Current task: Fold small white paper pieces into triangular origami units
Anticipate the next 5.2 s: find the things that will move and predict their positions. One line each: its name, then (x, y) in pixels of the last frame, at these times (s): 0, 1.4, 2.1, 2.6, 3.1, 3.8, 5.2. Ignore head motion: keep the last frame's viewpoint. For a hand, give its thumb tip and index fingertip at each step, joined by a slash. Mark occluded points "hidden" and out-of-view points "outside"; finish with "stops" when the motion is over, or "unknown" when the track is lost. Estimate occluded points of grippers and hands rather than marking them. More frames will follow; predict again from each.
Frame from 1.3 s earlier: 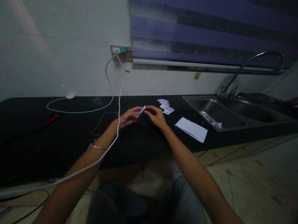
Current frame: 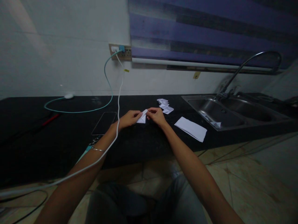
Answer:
small folded white origami paper: (143, 117) (143, 115) (142, 119) (135, 110) (138, 108) (138, 105) (139, 104)
left hand: (143, 114)/(141, 119) (143, 112)/(144, 115) (144, 113)/(143, 118) (135, 104)/(136, 110) (136, 103)/(136, 110) (143, 109)/(140, 118) (142, 110)/(141, 116)
right hand: (145, 112)/(146, 113) (144, 110)/(145, 108) (144, 111)/(143, 111) (140, 116)/(139, 114) (138, 118)/(136, 120) (142, 112)/(143, 117) (142, 113)/(142, 112)

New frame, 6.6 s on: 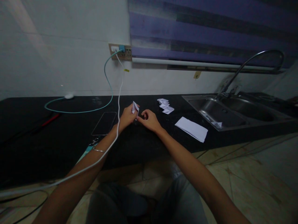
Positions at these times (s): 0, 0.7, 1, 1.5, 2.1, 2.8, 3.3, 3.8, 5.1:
small folded white origami paper: (136, 108) (145, 114) (142, 116) (140, 118) (143, 117) (142, 115) (143, 114) (144, 112) (141, 111)
left hand: (137, 111)/(139, 108) (139, 105)/(147, 113) (143, 114)/(147, 118) (143, 121)/(145, 122) (146, 121)/(144, 126) (143, 113)/(140, 126) (141, 115)/(143, 107) (140, 115)/(140, 111) (138, 112)/(140, 109)
right hand: (138, 118)/(141, 116) (149, 111)/(144, 109) (147, 114)/(143, 111) (144, 114)/(143, 113) (144, 111)/(144, 113) (145, 112)/(144, 114) (146, 111)/(147, 110) (147, 110)/(149, 110) (145, 113)/(143, 109)

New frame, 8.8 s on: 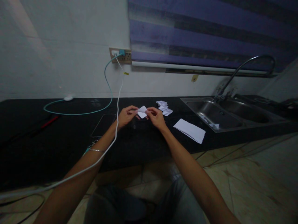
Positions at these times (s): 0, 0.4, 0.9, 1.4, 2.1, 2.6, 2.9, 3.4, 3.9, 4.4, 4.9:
left hand: (139, 112)/(139, 110) (140, 113)/(140, 112) (140, 113)/(140, 107) (143, 113)/(142, 115) (143, 114)/(144, 118) (142, 112)/(142, 119) (141, 115)/(139, 122) (142, 115)/(140, 123) (139, 112)/(142, 113) (140, 113)/(141, 111) (139, 113)/(141, 110)

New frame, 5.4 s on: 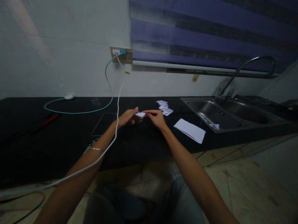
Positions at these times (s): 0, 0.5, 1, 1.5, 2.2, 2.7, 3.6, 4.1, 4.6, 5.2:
left hand: (139, 108)/(142, 115) (144, 118)/(146, 119) (144, 120)/(144, 122) (143, 119)/(141, 124) (141, 114)/(137, 124) (143, 116)/(141, 124) (145, 117)/(146, 124) (143, 116)/(143, 111) (144, 115)/(147, 113) (146, 114)/(146, 119)
right hand: (147, 114)/(144, 112) (146, 114)/(143, 110) (143, 116)/(143, 115) (143, 116)/(143, 116) (144, 114)/(143, 114) (144, 114)/(146, 110) (143, 114)/(143, 119) (143, 116)/(144, 121) (146, 116)/(147, 116) (146, 114)/(143, 111)

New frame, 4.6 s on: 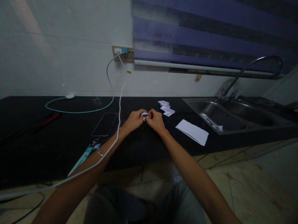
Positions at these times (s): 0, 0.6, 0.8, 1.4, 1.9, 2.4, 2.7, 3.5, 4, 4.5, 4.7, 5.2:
small folded white origami paper: (144, 116) (143, 113) (141, 116) (144, 116) (145, 109) (143, 109) (142, 109) (142, 110) (143, 112) (144, 112) stops
left hand: (146, 116)/(148, 114) (147, 114)/(147, 120) (147, 118)/(146, 124) (145, 112)/(145, 121) (140, 104)/(145, 108) (147, 111)/(146, 109) (145, 111)/(145, 108) (144, 110)/(142, 116) (143, 111)/(140, 120) (140, 107)/(138, 119) (142, 110)/(139, 119) (143, 115)/(144, 115)
right hand: (147, 116)/(148, 117) (148, 115)/(145, 111) (146, 115)/(143, 113) (146, 113)/(145, 113) (151, 108)/(151, 108) (150, 110)/(151, 109) (150, 109)/(151, 109) (149, 111)/(149, 108) (148, 112)/(148, 110) (149, 112)/(149, 111) (149, 112)/(149, 111) (149, 115)/(147, 109)

